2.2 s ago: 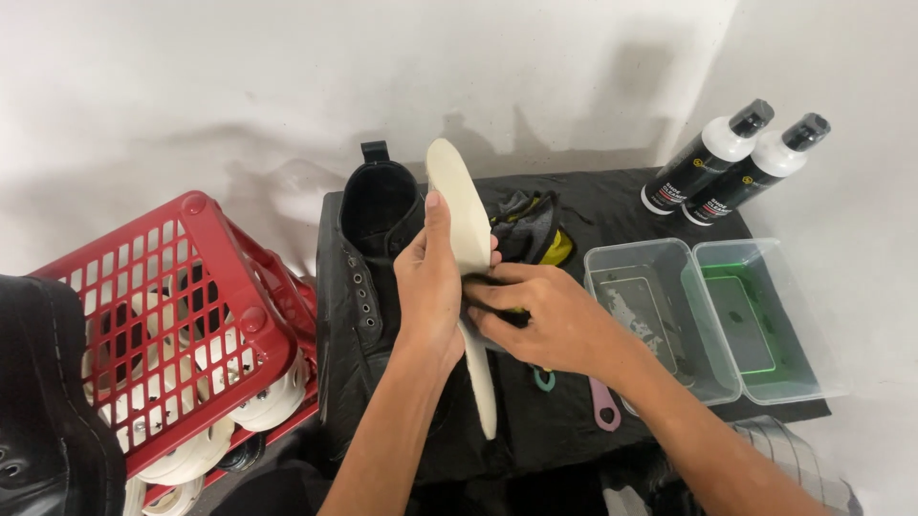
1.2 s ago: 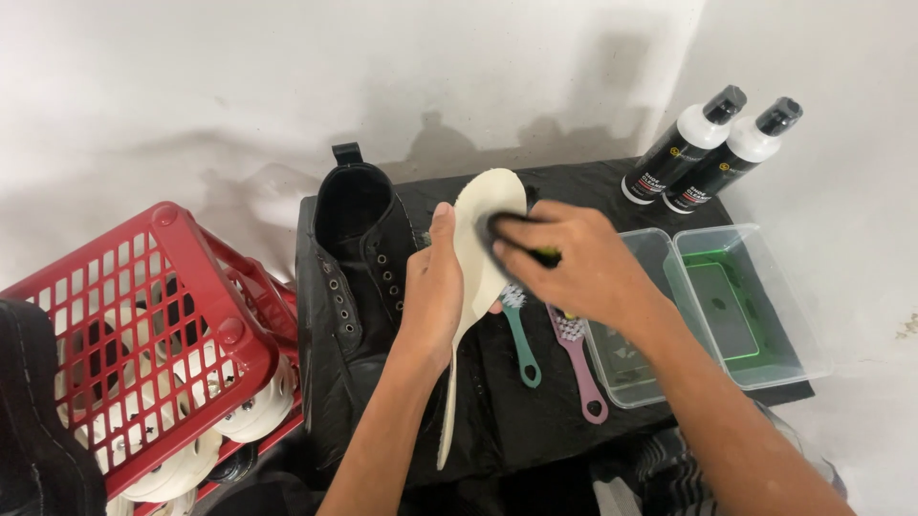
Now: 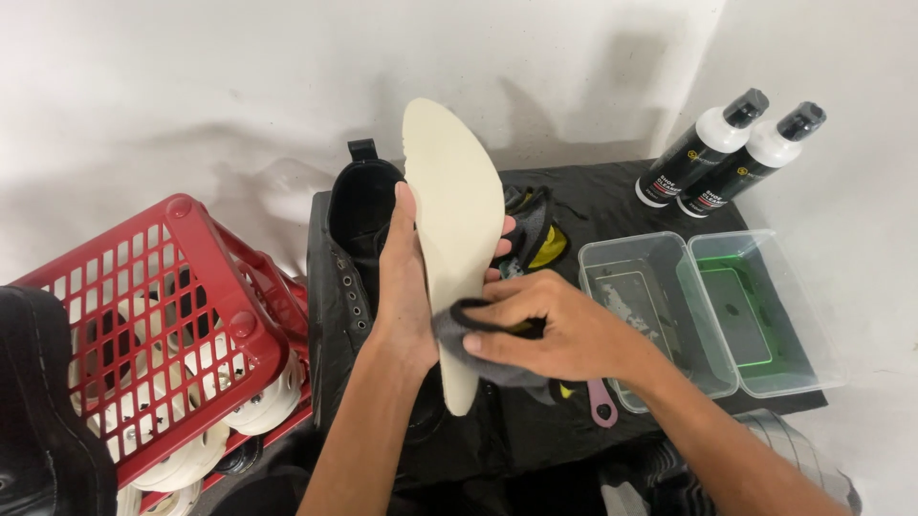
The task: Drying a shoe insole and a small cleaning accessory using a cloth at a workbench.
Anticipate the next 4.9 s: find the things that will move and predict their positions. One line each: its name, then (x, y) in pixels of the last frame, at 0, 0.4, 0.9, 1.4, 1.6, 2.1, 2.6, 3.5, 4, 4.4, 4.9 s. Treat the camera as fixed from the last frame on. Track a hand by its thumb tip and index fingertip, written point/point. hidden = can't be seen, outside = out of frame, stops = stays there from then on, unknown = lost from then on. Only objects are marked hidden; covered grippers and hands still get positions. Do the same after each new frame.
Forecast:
cream and gray shoe insole: (456, 255) (458, 250) (456, 244) (456, 272) (455, 267) (456, 244) (454, 246) (425, 232) (501, 286) (497, 300) (497, 308)
gray and yellow cloth: (491, 341) (492, 358) (491, 335) (489, 326) (469, 376) (481, 345) (483, 443) (474, 340) (567, 231) (503, 257) (498, 259)
left hand: (395, 185)/(485, 207) (416, 178)/(475, 205) (418, 180)/(463, 216) (496, 213)/(480, 222) (495, 215)/(480, 227) (499, 217)/(461, 219) (491, 213)/(459, 216) (418, 217)/(420, 202) (452, 205)/(520, 200) (454, 201)/(489, 224) (455, 193)/(482, 231)
right hand: (457, 344)/(443, 343) (463, 365)/(442, 359) (468, 333)/(450, 323) (473, 329)/(462, 320) (454, 386)/(444, 383) (469, 355)/(461, 348) (477, 451)/(469, 472) (452, 347)/(461, 359) (600, 191)/(582, 208) (474, 272)/(480, 240) (476, 269)/(472, 244)

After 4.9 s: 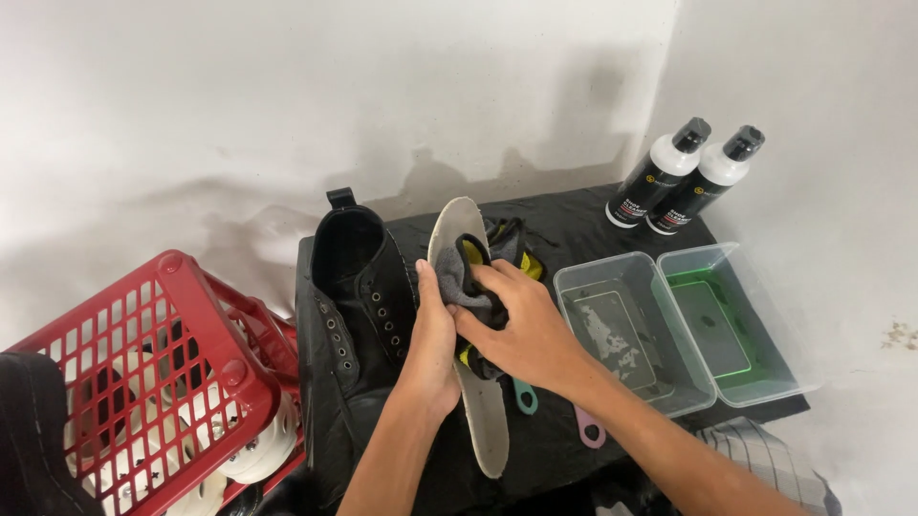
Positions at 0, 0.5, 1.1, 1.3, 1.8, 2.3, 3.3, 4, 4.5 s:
cream and gray shoe insole: (472, 338) (473, 338) (469, 340) (470, 341) (436, 310) (427, 289) (466, 274) (472, 292) (454, 330)
gray and yellow cloth: (470, 291) (471, 287) (468, 288) (469, 288) (455, 308) (453, 341) (572, 287) (528, 284) (522, 284)
left hand: (420, 236)/(456, 265) (420, 240)/(454, 271) (417, 237)/(449, 271) (418, 237)/(450, 269) (380, 249)/(466, 247) (386, 253)/(471, 264) (396, 233)/(474, 248) (456, 306)/(439, 293) (441, 328)/(405, 301)
right hand: (449, 303)/(446, 279) (452, 304)/(451, 278) (447, 305)/(447, 276) (449, 305)/(448, 277) (447, 324)/(441, 310) (440, 358)/(440, 352) (534, 295)/(527, 290) (520, 295)/(524, 246) (530, 291)/(518, 257)

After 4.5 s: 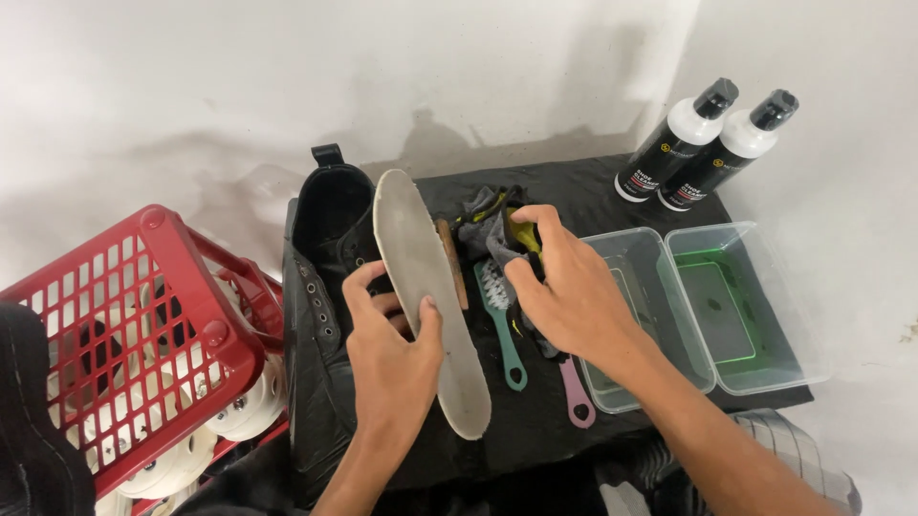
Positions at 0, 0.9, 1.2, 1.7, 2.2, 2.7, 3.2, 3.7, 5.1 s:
cream and gray shoe insole: (433, 301) (440, 305) (450, 315) stops
gray and yellow cloth: (516, 255) (615, 171) (550, 169) (542, 189) (549, 197) (543, 192) (549, 182) (543, 186) (492, 219)
black shoelace: hidden hidden hidden hidden hidden (484, 296) (460, 263) (458, 258) (451, 242)
left hand: (427, 298)/(391, 268) (418, 298)/(390, 281) (477, 309)/(454, 273) (453, 319)/(464, 293) (455, 307)/(476, 330) (478, 306)/(481, 291) (454, 256)/(463, 258) (450, 256)/(441, 230) (462, 262)/(485, 226)
right hand: (525, 263)/(516, 226) (621, 162)/(620, 144) (558, 186)/(550, 163) (546, 210)/(542, 189) (586, 184)/(564, 168) (561, 181)/(551, 174) (494, 227)/(492, 204) (542, 194)/(536, 183) (488, 230)/(475, 213)

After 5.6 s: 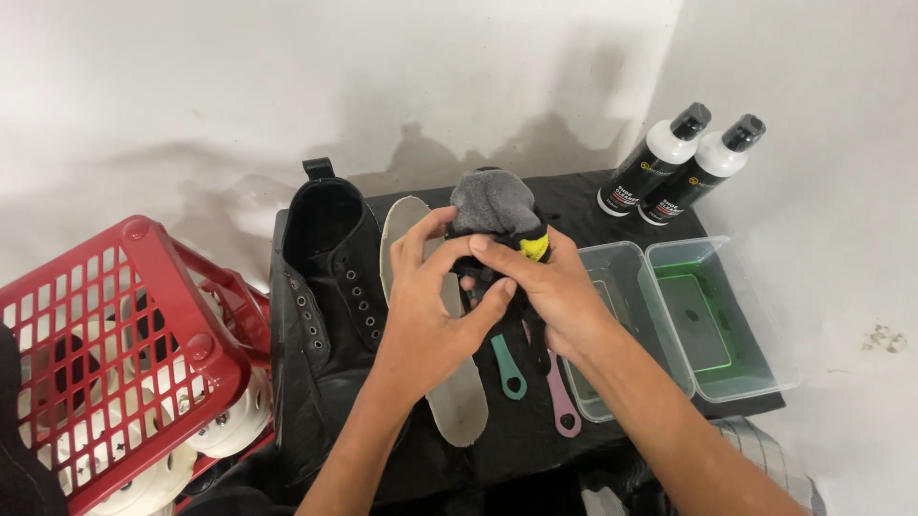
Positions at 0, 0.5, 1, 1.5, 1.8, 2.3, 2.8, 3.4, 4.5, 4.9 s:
gray and yellow cloth: (502, 226) (511, 230) (494, 226) (515, 234) (495, 233) (497, 264) (492, 274) (546, 214) (492, 287) (515, 220)
black shoelace: (468, 272) (461, 257) (446, 232) (431, 218) (448, 256) (457, 262) (449, 258) (437, 240) (406, 223) (451, 250)
left hand: (508, 287)/(492, 240) (484, 252)/(464, 248) (456, 229)/(451, 219) (435, 213)/(429, 205) (478, 240)/(467, 221) (474, 245)/(473, 234) (446, 227)/(444, 232) (439, 212)/(431, 217) (369, 201)/(361, 202) (453, 212)/(441, 209)
right hand: (462, 253)/(470, 231) (515, 216)/(513, 236) (466, 246)/(490, 203) (496, 235)/(501, 237) (469, 245)/(474, 252) (460, 276)/(467, 257) (460, 280)/(472, 294) (563, 208)/(539, 184) (467, 309)/(487, 305) (489, 242)/(497, 208)

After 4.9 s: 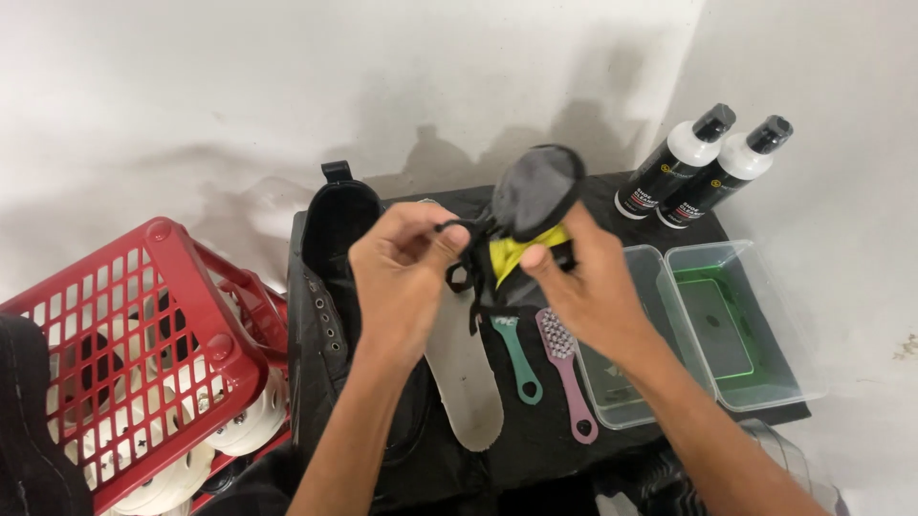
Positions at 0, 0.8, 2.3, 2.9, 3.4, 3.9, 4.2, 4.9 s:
gray and yellow cloth: (531, 226) (525, 313) (519, 298) (508, 352) (482, 272) (491, 301) (481, 319) (501, 272)
black shoelace: (465, 255) (423, 244) (469, 286) (415, 258) (445, 258) (446, 273) (403, 253) (438, 249)
left hand: (468, 217)/(456, 214) (410, 196)/(399, 199) (481, 264)/(488, 264) (381, 224)/(389, 223) (449, 248)/(445, 247) (455, 263)/(458, 267) (371, 228)/(393, 231) (420, 213)/(428, 213)
right hand: (505, 249)/(513, 213) (500, 284)/(514, 320) (492, 286)/(486, 283) (489, 389)/(494, 365) (455, 311)/(456, 260) (469, 306)/(465, 295) (452, 341)/(449, 339) (490, 257)/(509, 272)

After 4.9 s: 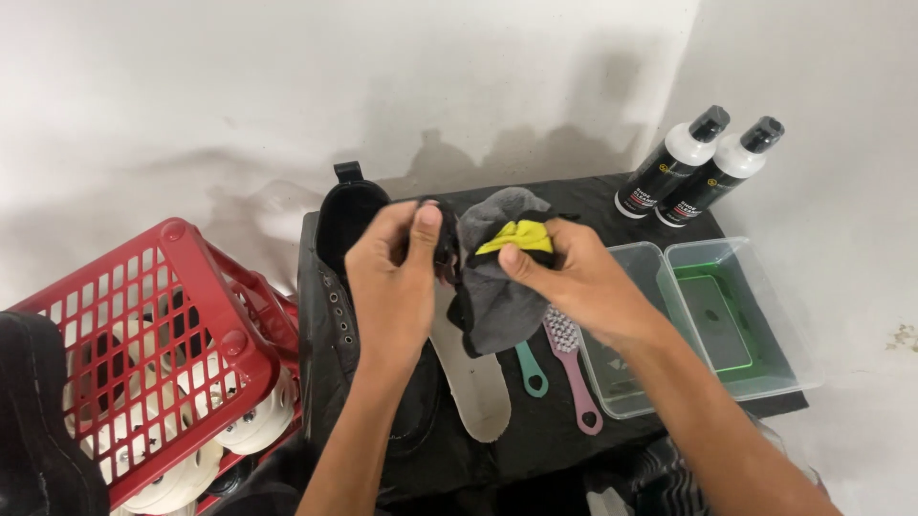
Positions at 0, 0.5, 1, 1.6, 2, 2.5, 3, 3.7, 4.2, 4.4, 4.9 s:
gray and yellow cloth: (505, 262) (510, 226) (492, 259) (527, 244) (555, 229) (503, 287) (503, 305) stops
black shoelace: (445, 239) (450, 233) (460, 313) (495, 290) (453, 242) (471, 256) (470, 247) (470, 248) (465, 245) (461, 240) (426, 234)
left hand: (428, 204)/(435, 205) (453, 226)/(450, 197) (473, 279)/(498, 289) (485, 264)/(505, 299) (459, 241)/(476, 246) (478, 249)/(469, 221) (483, 265)/(464, 249) (482, 263)/(468, 253) (483, 251)/(458, 241) (477, 246)/(454, 232) (426, 218)/(414, 198)
right hand: (495, 247)/(512, 262) (483, 265)/(489, 211) (491, 287)/(474, 265) (502, 236)/(510, 220) (541, 180)/(539, 195) (475, 251)/(492, 265) (460, 293)/(500, 310) (455, 300)/(495, 316) (453, 295)/(492, 313) (439, 291)/(477, 302) (464, 320)/(499, 318)

